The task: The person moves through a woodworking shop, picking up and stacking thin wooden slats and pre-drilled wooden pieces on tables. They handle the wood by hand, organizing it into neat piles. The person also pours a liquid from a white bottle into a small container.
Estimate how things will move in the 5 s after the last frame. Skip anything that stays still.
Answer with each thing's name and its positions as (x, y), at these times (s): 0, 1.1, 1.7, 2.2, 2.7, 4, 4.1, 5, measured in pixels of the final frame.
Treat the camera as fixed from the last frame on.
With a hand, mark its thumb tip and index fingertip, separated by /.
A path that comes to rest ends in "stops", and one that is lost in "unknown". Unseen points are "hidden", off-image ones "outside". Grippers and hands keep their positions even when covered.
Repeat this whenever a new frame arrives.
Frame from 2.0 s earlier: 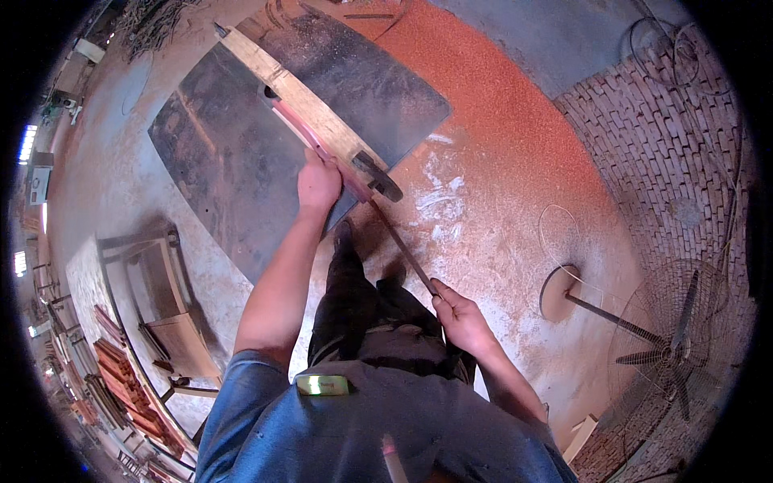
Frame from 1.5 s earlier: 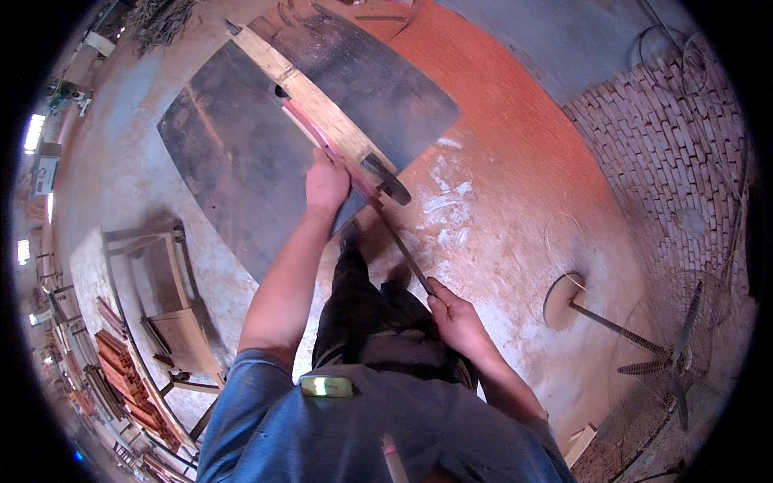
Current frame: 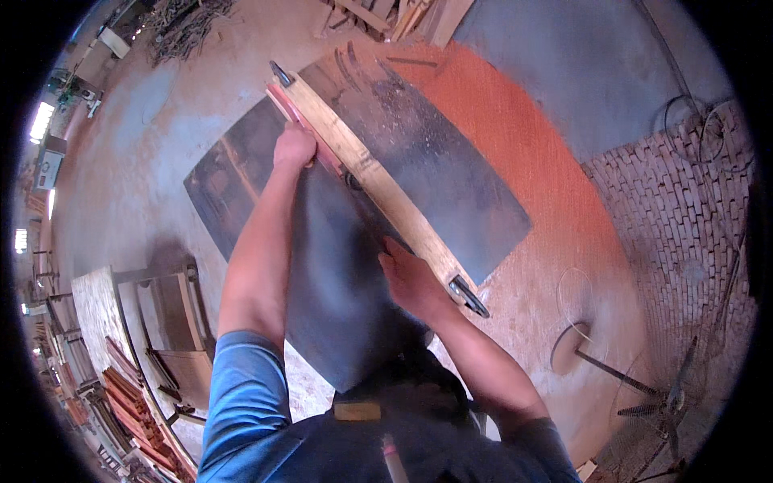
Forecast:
reddish wooden slat: (304, 127) (399, 238) (397, 241) (352, 186) (310, 131) (396, 240) (395, 240) (319, 148)
dark thin push stick: (366, 220) (477, 348) (466, 343) (425, 289) (377, 217) (463, 345) (459, 340) (380, 242)
left hand: (310, 130)/(296, 133) (409, 255)/(395, 246) (408, 251)/(395, 245) (363, 195)/(358, 195) (318, 133)/(318, 136) (405, 253)/(387, 250) (406, 254)/(388, 250) (321, 155)/(313, 158)
right hand: (383, 255)/(388, 240) (497, 398)/(494, 379) (485, 385)/(484, 367) (450, 337)/(449, 320) (396, 261)/(396, 247) (485, 389)/(483, 371) (481, 386)/(479, 369) (407, 290)/(408, 274)

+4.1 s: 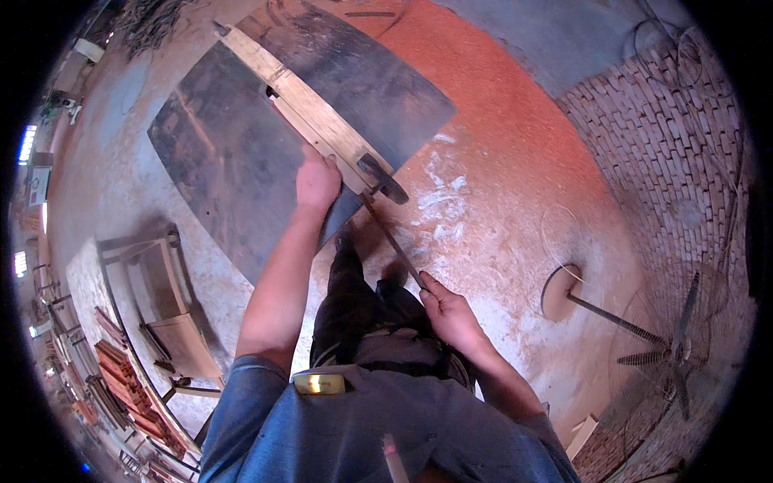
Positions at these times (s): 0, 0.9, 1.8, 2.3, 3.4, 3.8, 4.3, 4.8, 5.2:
reddish wooden slat: (320, 144) (256, 81) (298, 153) (320, 139) (257, 81) (235, 66) (233, 186) (282, 212) (278, 218)
dark thin push stick: (394, 242) (300, 141) (394, 212) (402, 242) (311, 137) (280, 120) (294, 174) (296, 216) (293, 227)
left hand: (331, 156)/(316, 155) (257, 85)/(252, 91) (316, 182)/(308, 159) (334, 150)/(326, 156) (268, 87)/(265, 94) (248, 69)/(250, 82) (252, 217)/(254, 201) (190, 206)/(197, 201) (206, 154)/(213, 162)
right hand: (424, 296)/(423, 279) (323, 181)/(330, 170) (424, 273)/(423, 252) (433, 303)/(431, 286) (334, 180)/(339, 168) (297, 151)/(306, 144) (306, 243)/(322, 234) (308, 270)/(317, 265) (286, 288)/(295, 289)

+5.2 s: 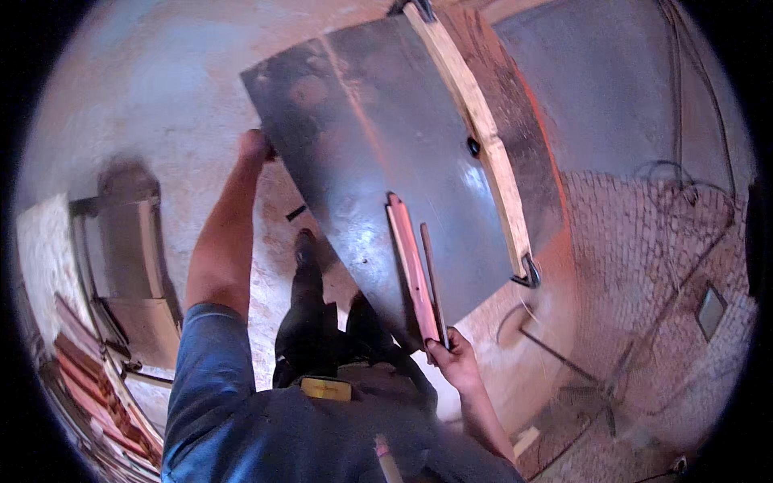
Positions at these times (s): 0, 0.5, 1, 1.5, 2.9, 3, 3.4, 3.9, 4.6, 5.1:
reddish wooden slat: (413, 268) (406, 261) (307, 289) (220, 363) (95, 315) (84, 301) (79, 295) (75, 291) (77, 287) (83, 286)
dark thin push stick: (435, 285) (430, 274) (350, 272) (416, 235) hidden hidden hidden hidden hidden hidden
left hand: (280, 125)/(284, 138) (264, 143)/(275, 151) (345, 320)/(345, 302) (257, 379)/(254, 374) (192, 414)/(189, 409) (201, 421)/(200, 417) (228, 426)/(229, 423) (233, 427)/(234, 424) (237, 430)/(241, 427) (214, 420)/(215, 417)
right hand: (427, 344)/(430, 343) (418, 336)/(417, 337) (387, 331)/(383, 325) (435, 278)/(447, 257) (125, 337)/(125, 325) (111, 322)/(112, 310) (100, 311)/(99, 299) (96, 302)/(96, 292) stops

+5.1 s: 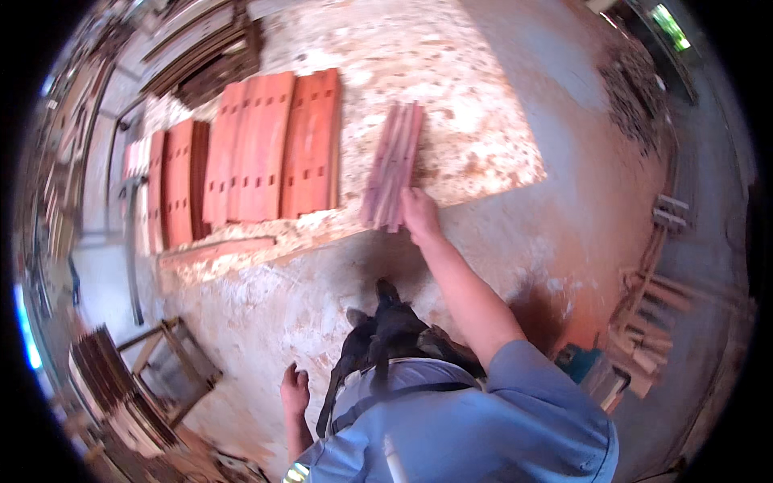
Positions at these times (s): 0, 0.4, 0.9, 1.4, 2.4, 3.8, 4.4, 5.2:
bundle of thin reddish slats: (389, 167) (399, 168) (398, 160) (400, 157) (349, 245) (202, 467) (200, 482) (167, 465)
left hand: (302, 373)/(294, 364) (366, 273)/(361, 258) (410, 211)/(396, 189) (404, 201)/(391, 187) (356, 309)/(356, 284) (226, 472)/(223, 462) outside/(219, 479) (203, 470)/(204, 465)
right hand: (403, 189)/(401, 193) (404, 186)/(398, 190) (418, 168)/(412, 177) (416, 161)/(402, 174) (400, 265)/(377, 245) (209, 458)/(221, 460) (207, 478)/(215, 476) (179, 473)/(183, 462)

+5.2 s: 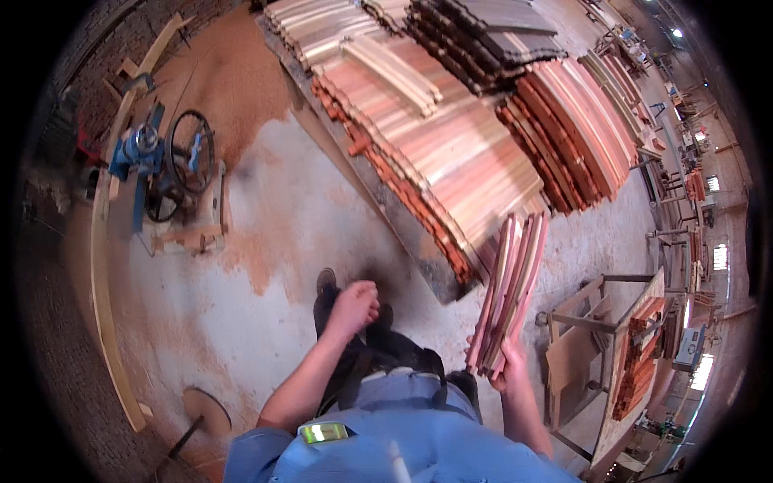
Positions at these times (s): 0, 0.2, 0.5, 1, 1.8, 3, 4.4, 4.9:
bundle of thin reddish slats: (508, 293) (504, 271) (484, 244) (497, 185) (480, 178) (426, 462) outside outside
left hand: (371, 290)/(374, 287) (366, 278)/(367, 274) (303, 259)/(303, 262) (279, 293)/(279, 294) (266, 270)/(266, 272) (360, 334)/(347, 321) (533, 408)/(528, 399) outside/(562, 480)
right hand: (507, 336)/(490, 321) (499, 315)/(484, 302) (477, 280)/(465, 275) (476, 239)/(512, 214) (464, 208)/(501, 195) (423, 461)/(418, 462) outside outside

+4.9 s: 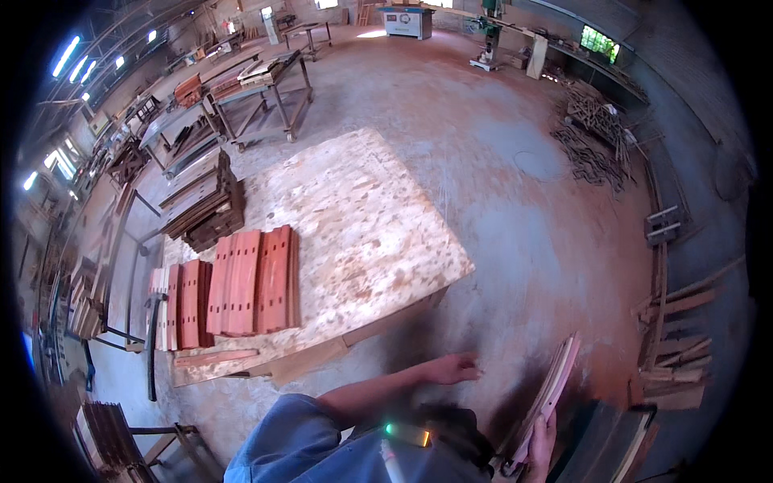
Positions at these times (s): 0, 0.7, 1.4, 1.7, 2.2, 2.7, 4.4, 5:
bundle of thin reddish slats: (546, 398) (516, 188) (469, 115) (439, 91) (375, 73) (318, 73) (235, 145) (210, 166)
left hand: (476, 377)/(476, 361) (546, 193)/(545, 201) (486, 108)/(482, 113) (455, 82)/(449, 91) (389, 62)/(385, 73) (327, 66)/(323, 77) (241, 140)/(240, 144) (216, 162)/(217, 165)
right hand: (539, 418)/(546, 402) (538, 221)/(537, 198) (506, 139)/(498, 126) (477, 103)/(463, 97) (412, 77)/(401, 73) (351, 73)/(338, 74) (239, 88)/(238, 89) (232, 79)/(233, 76)

